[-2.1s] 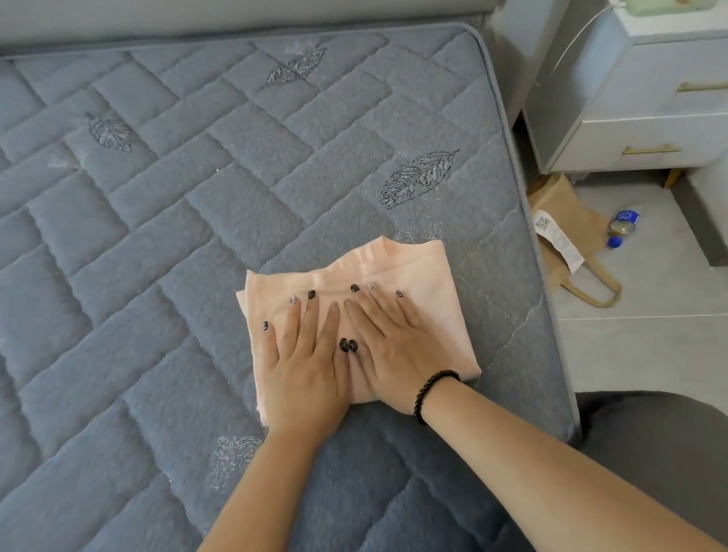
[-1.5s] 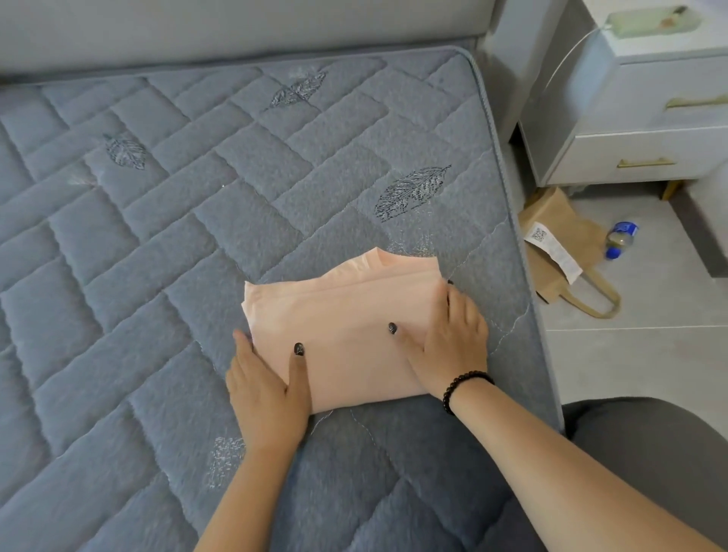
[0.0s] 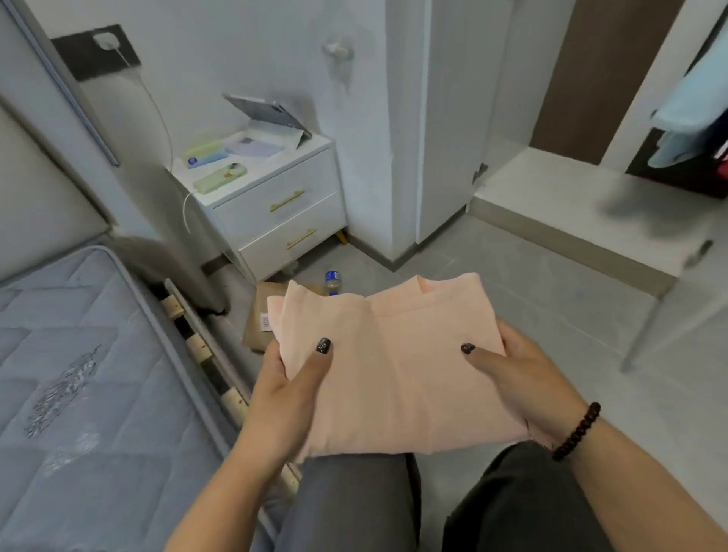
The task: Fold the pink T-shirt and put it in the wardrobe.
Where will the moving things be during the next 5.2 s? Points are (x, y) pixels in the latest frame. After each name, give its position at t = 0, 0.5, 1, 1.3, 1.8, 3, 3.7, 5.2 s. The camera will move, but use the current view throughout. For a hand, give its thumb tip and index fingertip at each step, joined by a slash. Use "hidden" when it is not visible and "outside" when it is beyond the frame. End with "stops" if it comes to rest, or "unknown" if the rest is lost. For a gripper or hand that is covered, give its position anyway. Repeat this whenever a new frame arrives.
pink T-shirt: (396, 370) (510, 187) outside hidden hidden outside hidden outside
left hand: (327, 346)/(315, 329) (449, 149)/(442, 142) outside unknown
right hand: (462, 346)/(455, 320) (574, 184)/(569, 165) outside unknown

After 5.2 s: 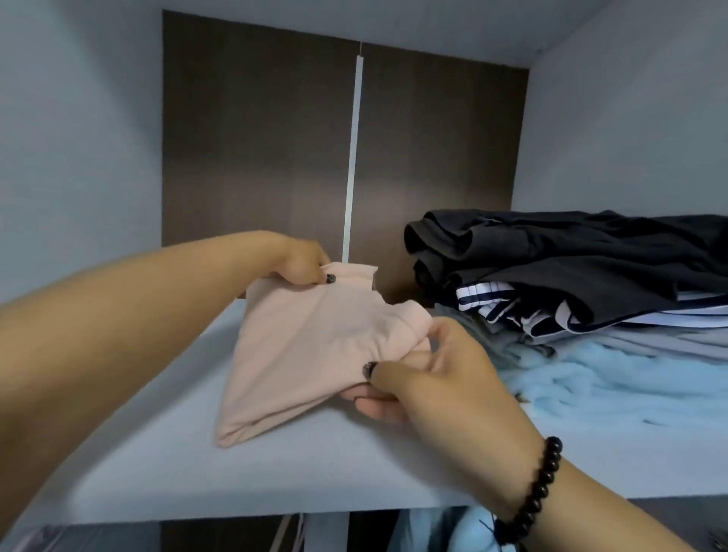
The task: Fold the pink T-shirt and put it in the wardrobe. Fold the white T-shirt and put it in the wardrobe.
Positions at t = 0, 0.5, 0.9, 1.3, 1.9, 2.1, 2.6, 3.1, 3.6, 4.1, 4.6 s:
pink T-shirt: (318, 347) (373, 380) (378, 370) stops
right hand: (365, 375)/(379, 336) (407, 355)/(400, 321) (399, 392)/(422, 420) (433, 427)/(424, 396) unknown

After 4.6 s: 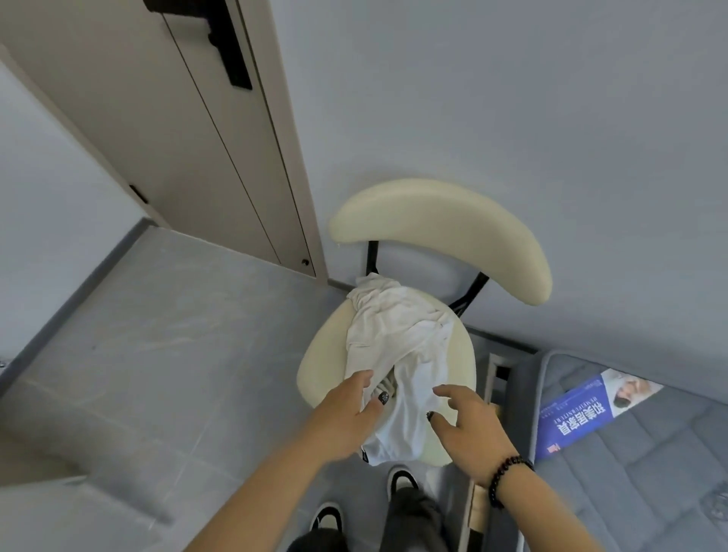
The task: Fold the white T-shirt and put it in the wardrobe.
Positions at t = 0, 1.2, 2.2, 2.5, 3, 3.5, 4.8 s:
white T-shirt: (398, 359) (395, 342) outside outside outside hidden outside
left hand: (380, 394)/(371, 366) (364, 351)/(374, 353) outside outside unknown
right hand: (432, 410)/(432, 383) (415, 369)/(407, 333) unknown

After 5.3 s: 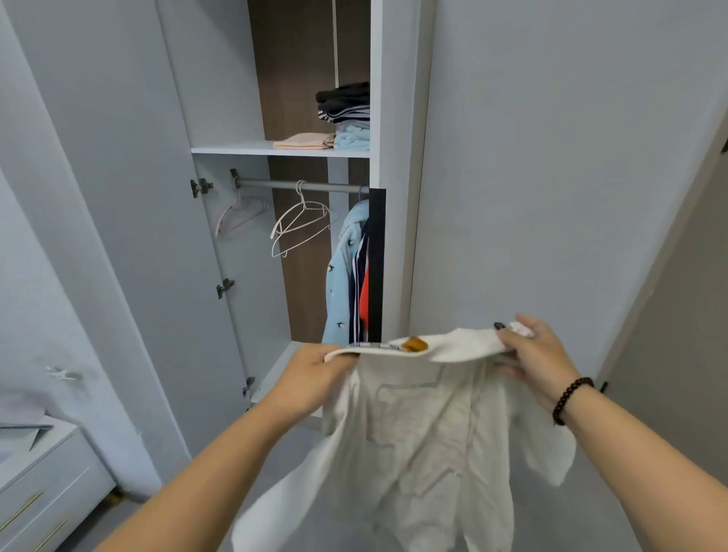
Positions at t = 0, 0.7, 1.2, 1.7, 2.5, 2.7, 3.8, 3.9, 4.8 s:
white T-shirt: (419, 444) (338, 445) (369, 449) (306, 454) (70, 472) (6, 485) outside outside outside
left hand: (357, 356)/(343, 378) (342, 370)/(335, 334) (291, 503)/(268, 436) (220, 451)/(215, 468) outside outside unknown
right hand: (495, 331)/(507, 318) (368, 317)/(362, 320) (373, 311)/(361, 323) (341, 345)/(341, 326) (186, 310)/(188, 322) (140, 302)/(161, 318) outside outside outside

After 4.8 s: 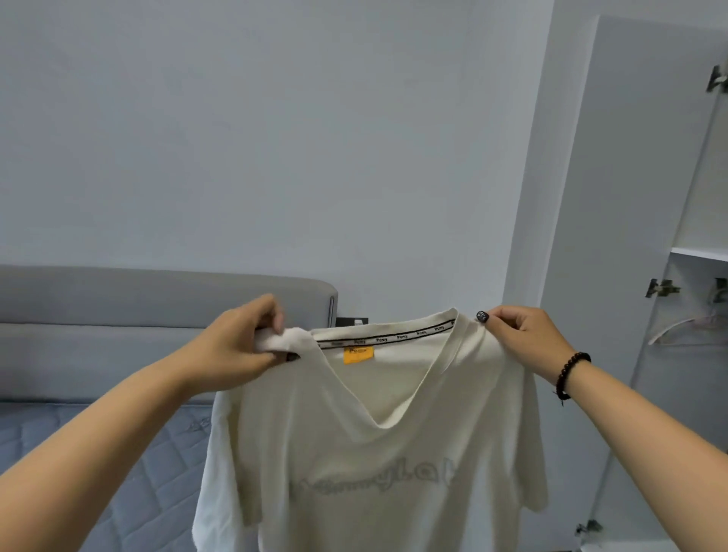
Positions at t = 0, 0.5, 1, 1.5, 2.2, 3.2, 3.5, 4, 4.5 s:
white T-shirt: (375, 467) (327, 501) (223, 512) (202, 431) (211, 448) (200, 497) (193, 504) stops
left hand: (291, 353)/(278, 334) (173, 364)/(181, 374) (38, 370)/(35, 382) (143, 352)/(116, 363) (191, 477)/(182, 467) (167, 543)/(169, 518) outside outside outside
right hand: (475, 316)/(481, 334) (402, 319)/(410, 339) (330, 351)/(339, 372) (275, 352)/(282, 361) (217, 481)/(217, 463) outside/(203, 543) outside outside outside

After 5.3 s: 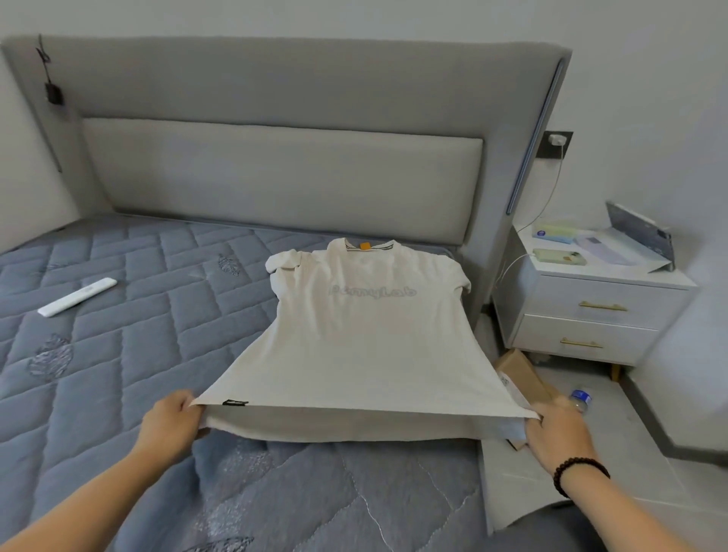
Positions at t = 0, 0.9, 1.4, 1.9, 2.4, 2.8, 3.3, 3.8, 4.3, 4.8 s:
white T-shirt: (366, 336) (364, 369) (352, 370) (365, 339) (368, 335) (365, 334) (368, 325) (368, 323) (368, 315) (358, 328)
left hand: (195, 406)/(194, 420) (182, 487)/(198, 470) (263, 418)/(236, 429) (370, 329)/(363, 316) (376, 333)/(368, 317) (376, 333)/(368, 317) (374, 337)/(367, 320) (374, 337)/(367, 322) (374, 338)/(366, 324) (371, 326)/(364, 315)
right hand: (535, 416)/(521, 421) (557, 477)/(548, 480) (522, 467)/(519, 472) (477, 364)/(466, 364) (460, 298)/(460, 299) (481, 296)/(473, 295) (473, 284)/(474, 285) (417, 291)/(423, 286) (409, 302)/(410, 302) (362, 297)/(357, 290)

